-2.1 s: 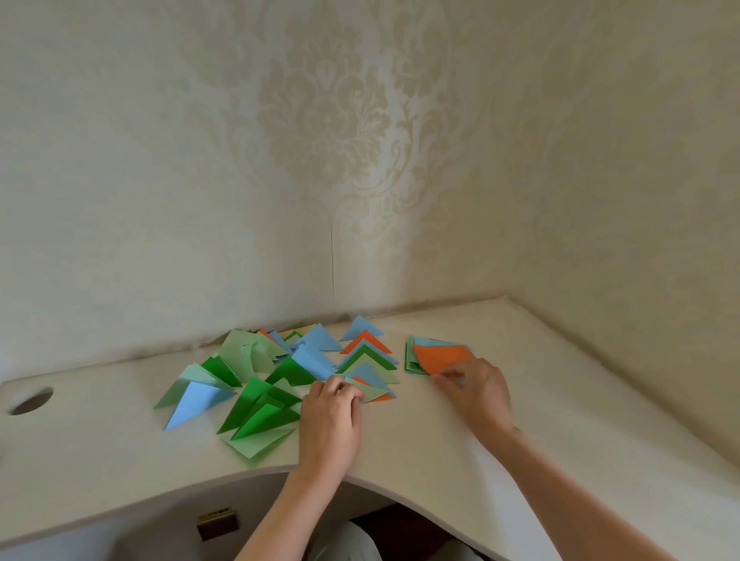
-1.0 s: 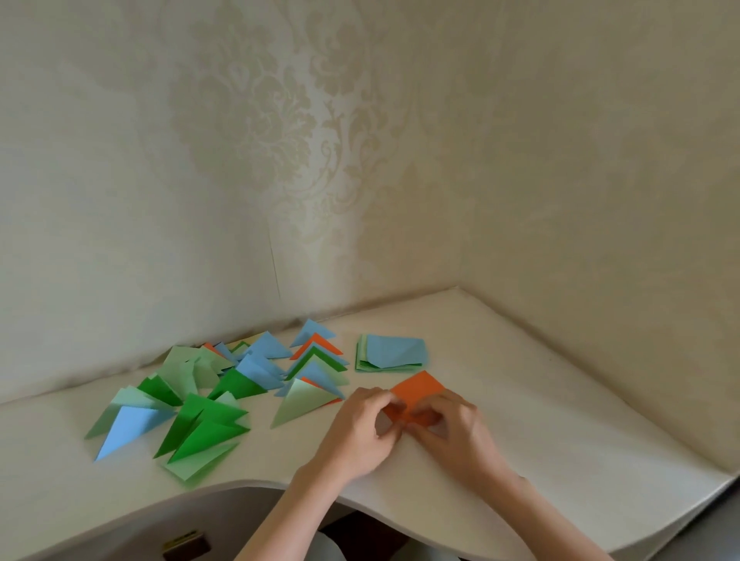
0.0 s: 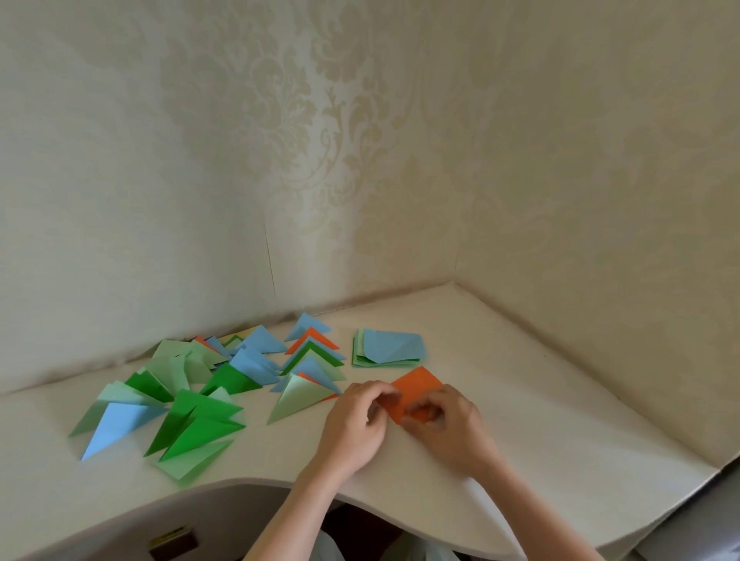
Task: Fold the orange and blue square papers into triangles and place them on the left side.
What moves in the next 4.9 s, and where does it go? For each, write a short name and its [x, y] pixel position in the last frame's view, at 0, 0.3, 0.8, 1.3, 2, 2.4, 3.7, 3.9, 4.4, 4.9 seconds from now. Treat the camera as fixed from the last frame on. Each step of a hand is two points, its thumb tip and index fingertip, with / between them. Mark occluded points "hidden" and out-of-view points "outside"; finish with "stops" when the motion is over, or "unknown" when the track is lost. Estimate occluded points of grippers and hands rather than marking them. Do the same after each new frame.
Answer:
orange paper: [409, 393] [410, 395] [411, 397] [409, 399] [409, 401] [411, 401] [386, 410] stops
left hand: [381, 407]/[402, 392] [386, 417]/[405, 397] [392, 410]/[402, 404] [398, 404]/[394, 390] [388, 404]/[393, 385] [383, 402]/[395, 389] [366, 424]/[369, 415] [364, 415]/[369, 400] [371, 411]/[366, 394] [364, 404]/[368, 397]
right hand: [400, 419]/[407, 412] [414, 411]/[419, 418] [418, 426]/[423, 424] [412, 417]/[431, 427] [416, 420]/[428, 404] [418, 421]/[428, 409] [414, 423]/[406, 410] [401, 413]/[404, 405] [389, 406]/[398, 394] [400, 410]/[401, 399]

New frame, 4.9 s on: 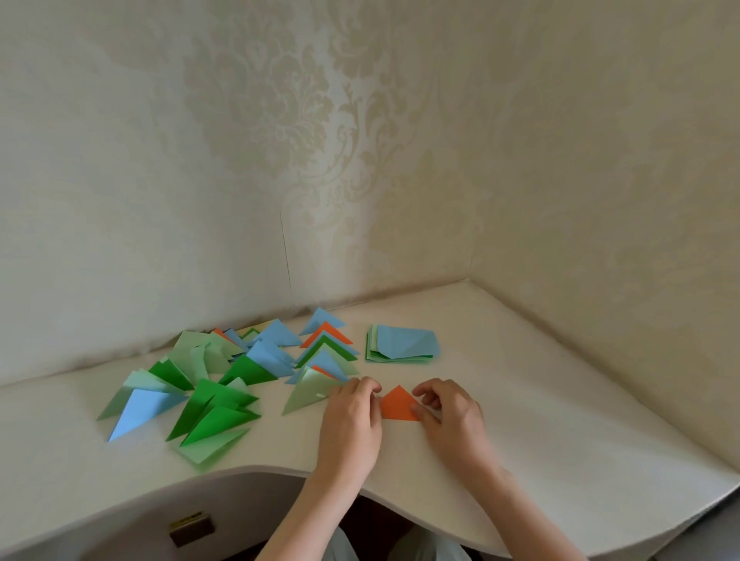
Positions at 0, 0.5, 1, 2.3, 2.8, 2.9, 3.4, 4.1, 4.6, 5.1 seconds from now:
orange paper: [400, 406] [399, 404] [403, 403] [320, 385] [337, 393] [311, 384] stops
blue paper: [406, 341] [406, 341] [406, 341] [393, 338] [430, 389] [429, 394] [436, 391] [431, 392] [430, 386] [429, 396]
left hand: [376, 398]/[381, 391] [369, 399]/[377, 384] [394, 401]/[397, 387] [328, 395]/[319, 389] [339, 391]/[337, 387] [360, 395]/[363, 387] [415, 403]/[423, 390] [392, 407]/[418, 393] [406, 405]/[414, 401] [414, 407]/[421, 406]
right hand: [412, 405]/[414, 394] [419, 410]/[418, 393] [417, 409]/[415, 393] [397, 347]/[395, 351] [429, 411]/[428, 412] [425, 422]/[425, 424] [420, 415]/[425, 408] [422, 423]/[424, 414] [433, 405]/[437, 402] [428, 419]/[435, 418]

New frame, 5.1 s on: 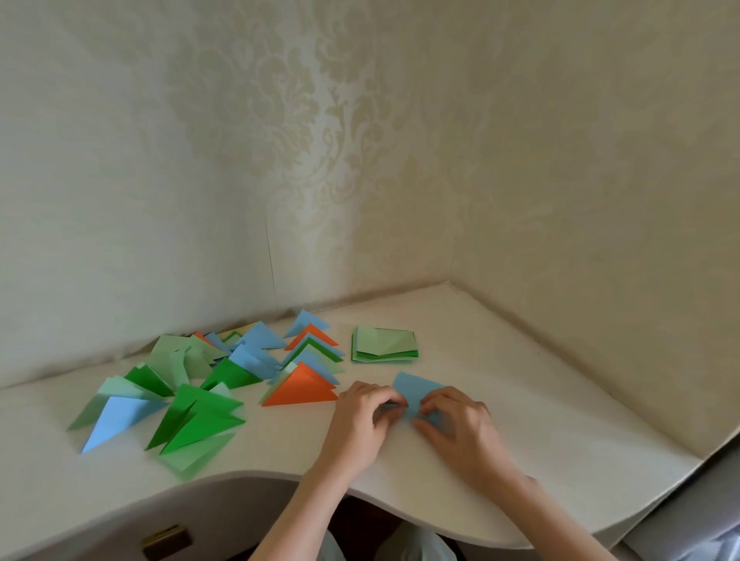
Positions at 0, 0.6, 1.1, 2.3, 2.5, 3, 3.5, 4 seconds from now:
blue paper: [415, 394] [411, 396] [410, 399] [402, 412] [388, 407] [381, 395] stops
left hand: [401, 406]/[407, 405] [408, 406]/[397, 385] [382, 403]/[390, 387] [401, 434]/[396, 408] [372, 425]/[376, 412] [367, 403]/[361, 394] [365, 403]/[359, 388] [348, 404]/[355, 391]
right hand: [414, 417]/[421, 416] [409, 414]/[421, 414] [422, 419]/[418, 399] [434, 430]/[402, 392] [415, 427]/[402, 402] [388, 399]/[395, 391] [385, 400]/[395, 381] [400, 407]/[401, 390]

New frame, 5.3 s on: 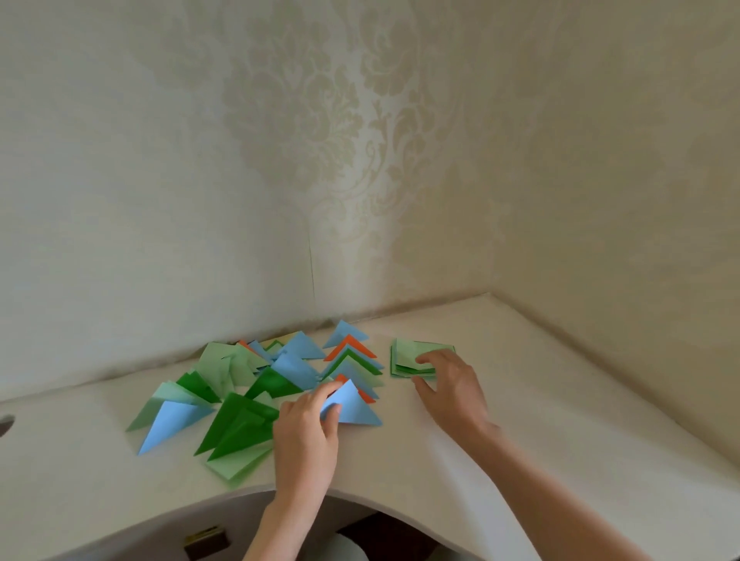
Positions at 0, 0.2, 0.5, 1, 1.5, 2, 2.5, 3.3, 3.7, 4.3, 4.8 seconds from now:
light green paper: [417, 354] [416, 354] [414, 353] [412, 359] [454, 388] [459, 409] [448, 405] [446, 405] [448, 413] stops
left hand: [337, 406]/[343, 380] [337, 409]/[338, 383] [337, 409]/[339, 400] [338, 408]/[341, 402] [359, 420]/[361, 396] [434, 435]/[439, 410] [442, 415]/[440, 397] [411, 413]/[434, 401] [425, 421]/[438, 409] [442, 420]/[438, 408] [447, 421]/[438, 393]
right hand: [417, 377]/[419, 360] [408, 368]/[417, 345] [405, 365]/[412, 353] [407, 362]/[407, 365] [441, 401]/[442, 404] [447, 432]/[445, 425] [438, 417]/[447, 406] [439, 421]/[448, 416] [456, 419]/[458, 425] [455, 430]/[464, 439] [449, 433]/[464, 423]

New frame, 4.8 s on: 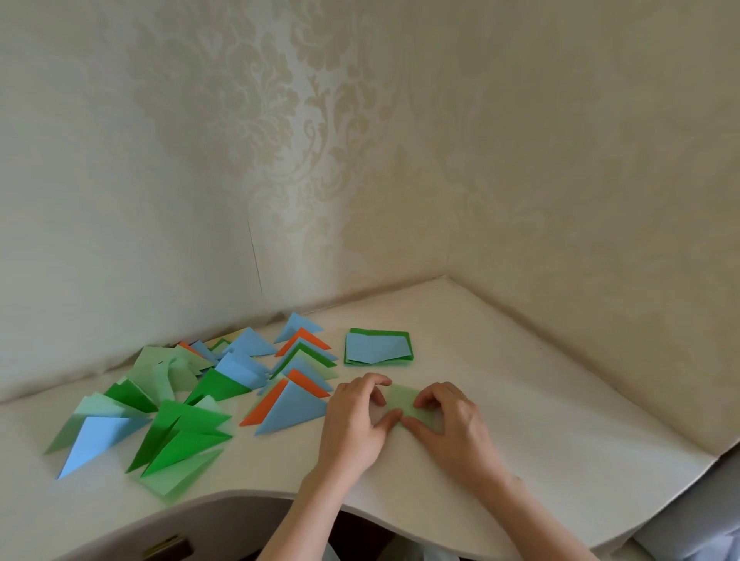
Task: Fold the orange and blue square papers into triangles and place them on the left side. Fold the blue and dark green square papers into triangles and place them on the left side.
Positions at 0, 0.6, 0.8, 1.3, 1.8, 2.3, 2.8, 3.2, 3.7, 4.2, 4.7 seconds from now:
light green paper: [402, 404] [408, 408] [414, 404] [410, 415] [384, 416] [378, 405] [373, 414] [374, 416] [379, 411] [332, 412] [297, 419]
left hand: [403, 409]/[393, 382] [388, 406]/[397, 390] [404, 419]/[418, 401] [424, 423]/[410, 404] [370, 424]/[377, 409] [378, 413]/[372, 398] [356, 414]/[362, 396] [347, 416]/[361, 402] [361, 406]/[361, 385] [318, 407]/[326, 387] [285, 429]/[286, 408]
right hand: [405, 421]/[419, 410] [414, 425]/[420, 405] [413, 421]/[419, 406] [448, 437]/[417, 392] [408, 426]/[396, 400] [384, 410]/[392, 396] [386, 413]/[392, 391] [390, 415]/[394, 398] [389, 412]/[392, 396] [396, 400]/[400, 399] [391, 405]/[385, 401]

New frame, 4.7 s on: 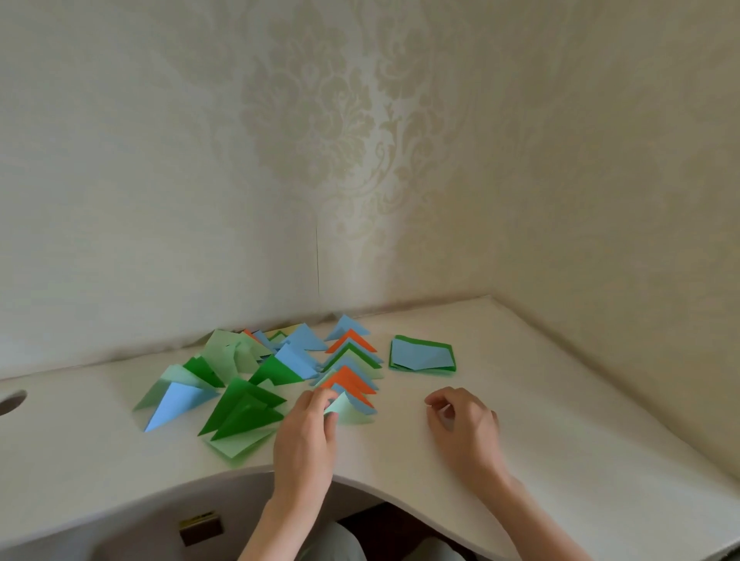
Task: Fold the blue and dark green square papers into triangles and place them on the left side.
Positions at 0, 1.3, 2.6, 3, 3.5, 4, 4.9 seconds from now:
light green paper: [346, 409] [351, 383] [345, 390] stops
blue paper: [420, 355] [431, 365] [430, 406] [430, 407] [432, 406] [441, 404] [441, 409]
left hand: [333, 419]/[337, 398] [338, 400]/[349, 389] [423, 409]/[425, 394] [411, 407]/[421, 395] [410, 422]/[426, 396] [416, 412]/[426, 411] [437, 413]/[429, 389]
right hand: [433, 410]/[427, 405] [431, 376]/[432, 375] [426, 415]/[434, 398] [436, 424]/[434, 404] [436, 409]/[438, 416] [445, 417]/[448, 406] [437, 423]/[449, 414]

